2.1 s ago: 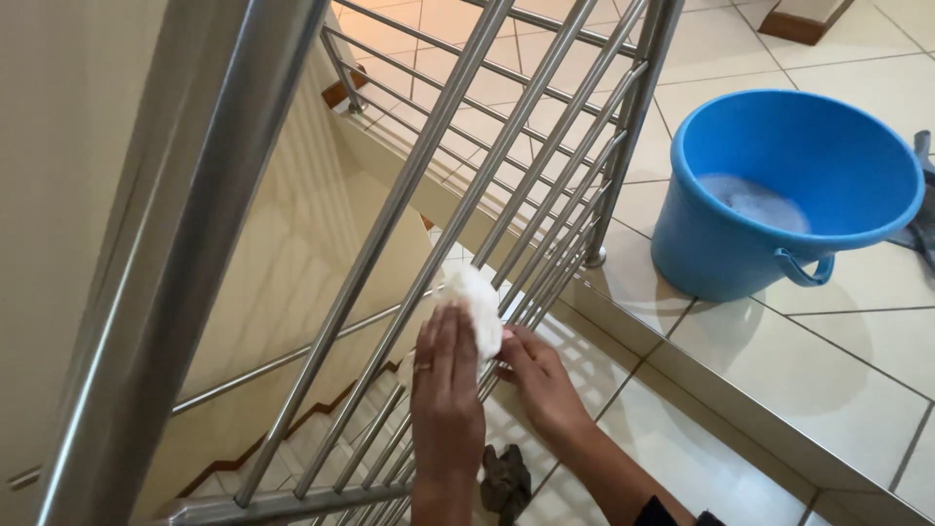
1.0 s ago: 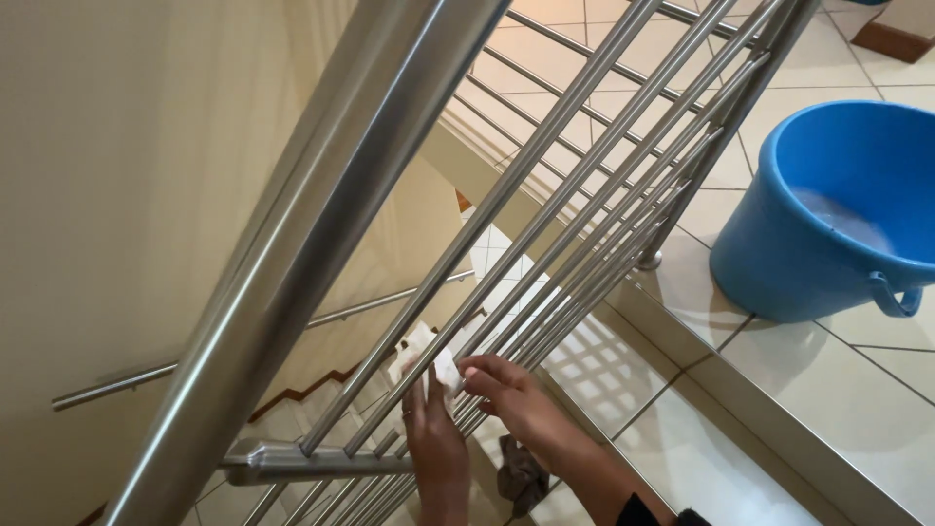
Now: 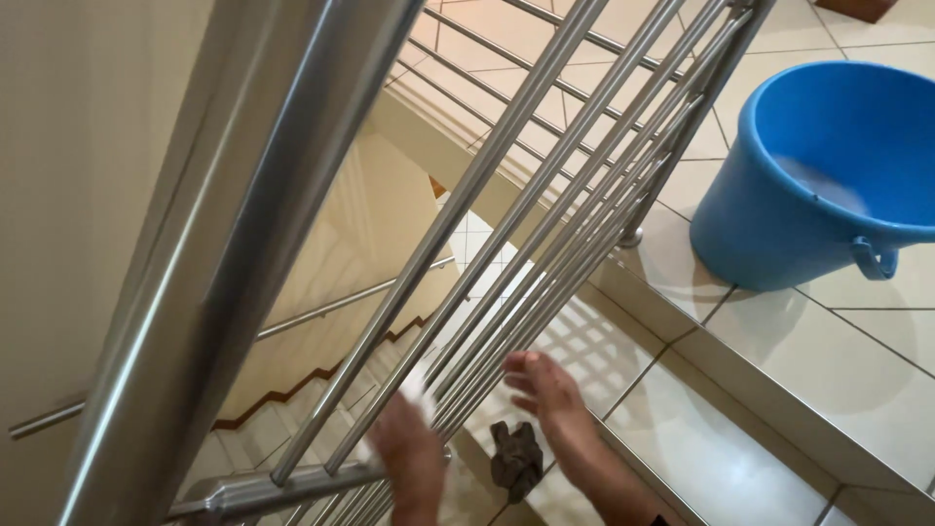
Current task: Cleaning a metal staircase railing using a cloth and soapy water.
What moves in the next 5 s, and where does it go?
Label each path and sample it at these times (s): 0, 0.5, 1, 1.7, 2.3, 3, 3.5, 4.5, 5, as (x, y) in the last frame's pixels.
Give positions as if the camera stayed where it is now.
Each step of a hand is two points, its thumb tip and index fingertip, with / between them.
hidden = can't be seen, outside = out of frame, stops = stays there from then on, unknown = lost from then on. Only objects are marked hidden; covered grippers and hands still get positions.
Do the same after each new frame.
white wiping cloth: (415, 389) (461, 325) (385, 415) (612, 181) outside (713, 11) (525, 230) (569, 105) (528, 167)
left hand: (414, 408)/(396, 388) (481, 357)/(446, 318) (395, 442)/(372, 414) (602, 187)/(592, 166) outside (723, 18)/(696, 14) (531, 257)/(514, 216) (567, 154)/(561, 126) (532, 205)/(522, 174)
right hand: (535, 351)/(507, 362) (496, 366)/(473, 366) (488, 403)/(470, 413) (672, 255)/(628, 259) (822, 204)/(757, 217) (717, 200)/(664, 213) (614, 264)/(578, 274) (656, 226)/(615, 236) (623, 204)/(577, 218)

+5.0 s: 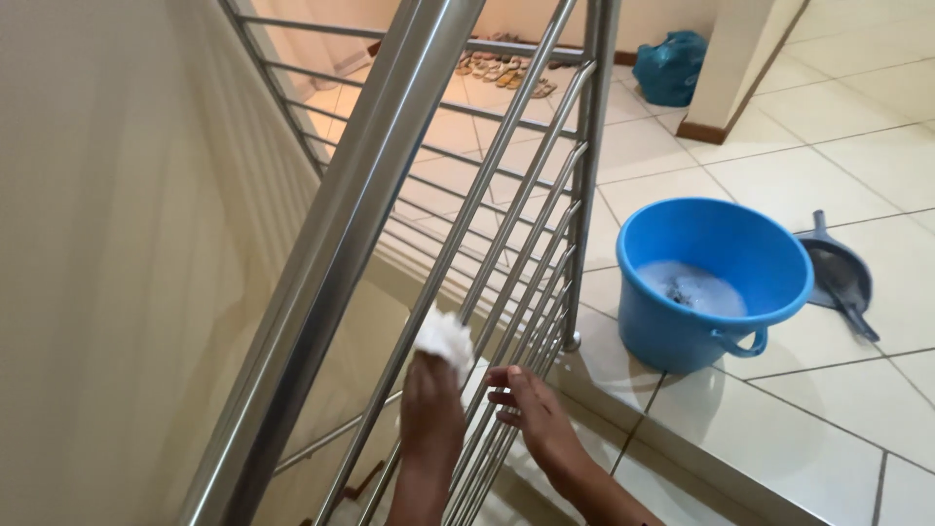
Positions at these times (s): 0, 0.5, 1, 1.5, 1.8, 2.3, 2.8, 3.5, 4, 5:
white wiping cloth: (444, 340) (562, 106) (555, 102) (464, 264) (406, 380) (328, 511) (379, 417) (307, 491) (300, 483) (346, 465)
left hand: (452, 373)/(440, 346) (563, 144)/(548, 118) (567, 129)/(554, 118) (478, 282)/(461, 279) (419, 399)/(400, 391) outside/(313, 523) (392, 443)/(382, 433) outside/(301, 512) (312, 495)/(295, 482) (348, 488)/(316, 466)
right hand: (518, 371)/(490, 379) (653, 308)/(616, 310) (608, 315)/(571, 323) (539, 362)/(513, 372) (485, 423)/(464, 434) (421, 493)/(405, 506) (428, 481)/(410, 492) (387, 464)/(371, 475) (412, 462)/(396, 478) (455, 379)/(431, 391)

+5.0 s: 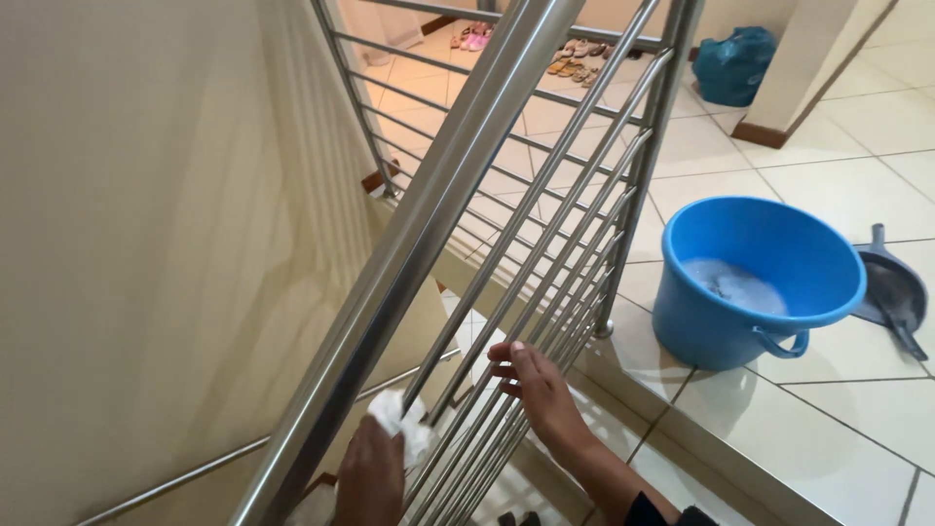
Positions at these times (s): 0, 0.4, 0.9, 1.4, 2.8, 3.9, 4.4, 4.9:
white wiping cloth: (400, 421) (553, 213) (669, 61) (697, 26) (409, 398) (412, 309) (598, 66) outside
left hand: (401, 442)/(372, 418) (558, 220)/(531, 202) (666, 80)/(648, 73) (722, 47)/(693, 29) (421, 437)/(409, 414) (455, 362)/(421, 328) (617, 123)/(605, 45) outside
right hand: (522, 345)/(493, 356) (597, 303)/(558, 309) (714, 280)/(672, 284) (725, 302)/(676, 310) (566, 354)/(533, 365) (579, 313)/(540, 323) (695, 215)/(638, 226) (786, 89)/(733, 99)

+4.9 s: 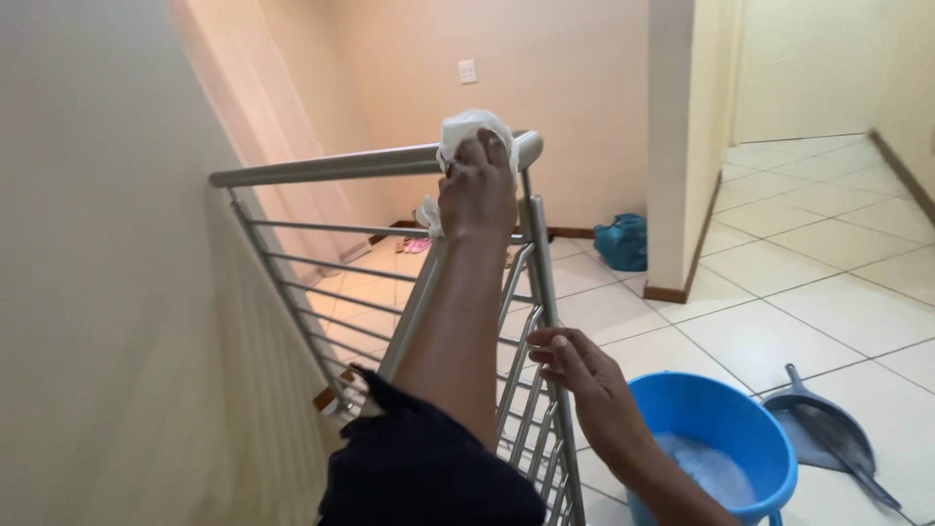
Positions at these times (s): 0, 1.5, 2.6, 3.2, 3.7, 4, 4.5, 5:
white wiping cloth: (473, 140) (481, 139) (299, 471) outside outside outside outside outside
left hand: (499, 175)/(477, 131) (511, 152)/(493, 153) (340, 516)/(309, 464) outside outside outside outside outside
right hand: (562, 338)/(533, 339) (536, 395)/(523, 391) outside outside outside outside outside outside

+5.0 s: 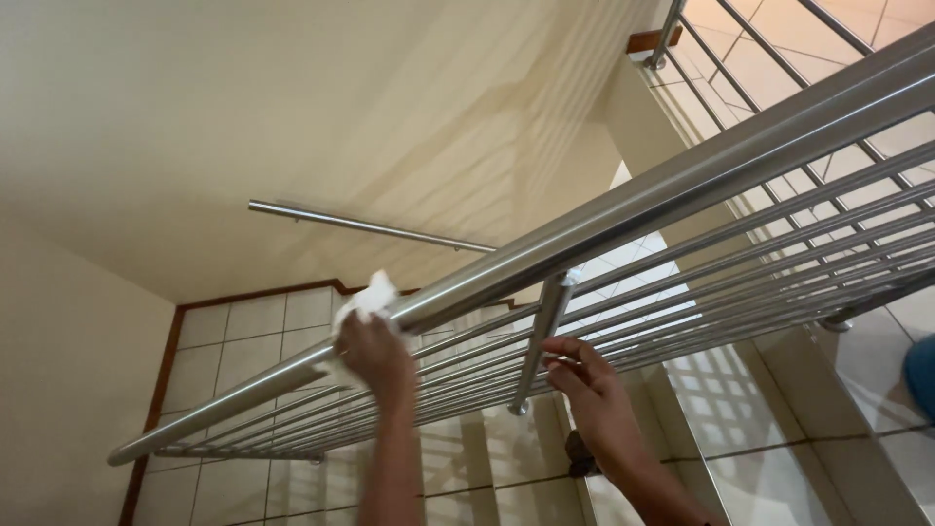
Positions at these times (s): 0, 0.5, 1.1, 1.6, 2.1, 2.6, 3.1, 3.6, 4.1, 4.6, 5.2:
white wiping cloth: (368, 310) (517, 251) (409, 273) (328, 319) (248, 362) (201, 378) (352, 306) (544, 327) (542, 311) (607, 251) (547, 314)
left hand: (370, 317)/(359, 311) (549, 281)/(523, 244) (418, 290)/(408, 266) (336, 332)/(329, 306) (245, 371)/(254, 358) (231, 389)/(205, 382) (364, 334)/(359, 302) (513, 361)/(519, 323) (551, 349)/(571, 333) (583, 303)/(593, 290) (529, 357)/(558, 336)
right hand: (555, 369)/(545, 348) (576, 363)/(563, 346) (513, 361)/(496, 352) (453, 372)/(440, 361) (380, 427)/(370, 424) (387, 431)/(380, 425) (470, 408)/(466, 387) (578, 414)/(572, 415) (595, 441)/(592, 420) (562, 416)/(556, 397) (589, 452)/(587, 432)

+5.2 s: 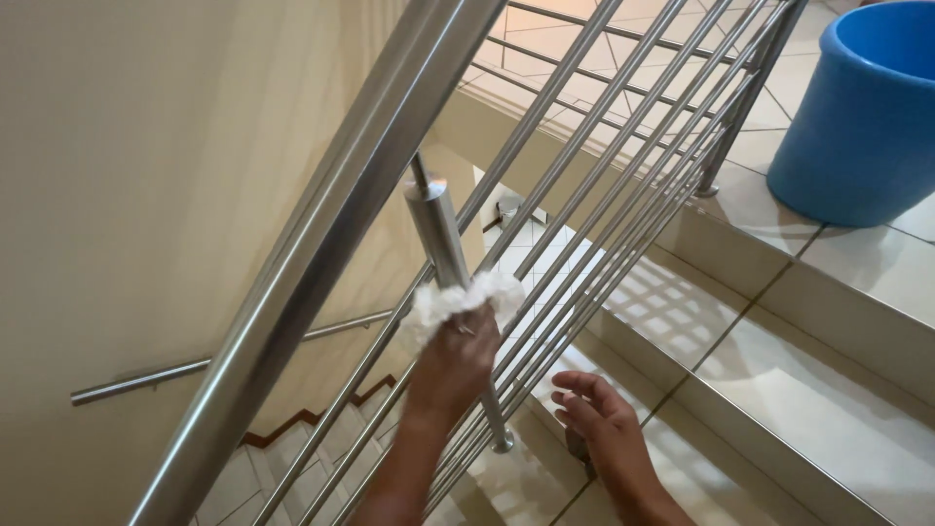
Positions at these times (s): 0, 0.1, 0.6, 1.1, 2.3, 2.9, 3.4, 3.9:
white wiping cloth: (463, 300) (450, 270) (450, 200) (440, 307) (501, 370) (510, 394) (513, 394) (521, 398)
left hand: (470, 348)/(484, 313) (469, 308)/(486, 279) (522, 186)/(518, 181) (469, 334)/(478, 319) (518, 400)/(519, 382) (535, 419)/(529, 386) (540, 423)/(527, 418) (531, 413)/(530, 404)
right hand: (569, 396)/(558, 382) (567, 400)/(557, 384) (520, 408)/(510, 393) (536, 402)/(524, 390) (590, 452)/(580, 441) (586, 447)/(575, 438) (590, 450)/(578, 442) (593, 441)/(581, 434)

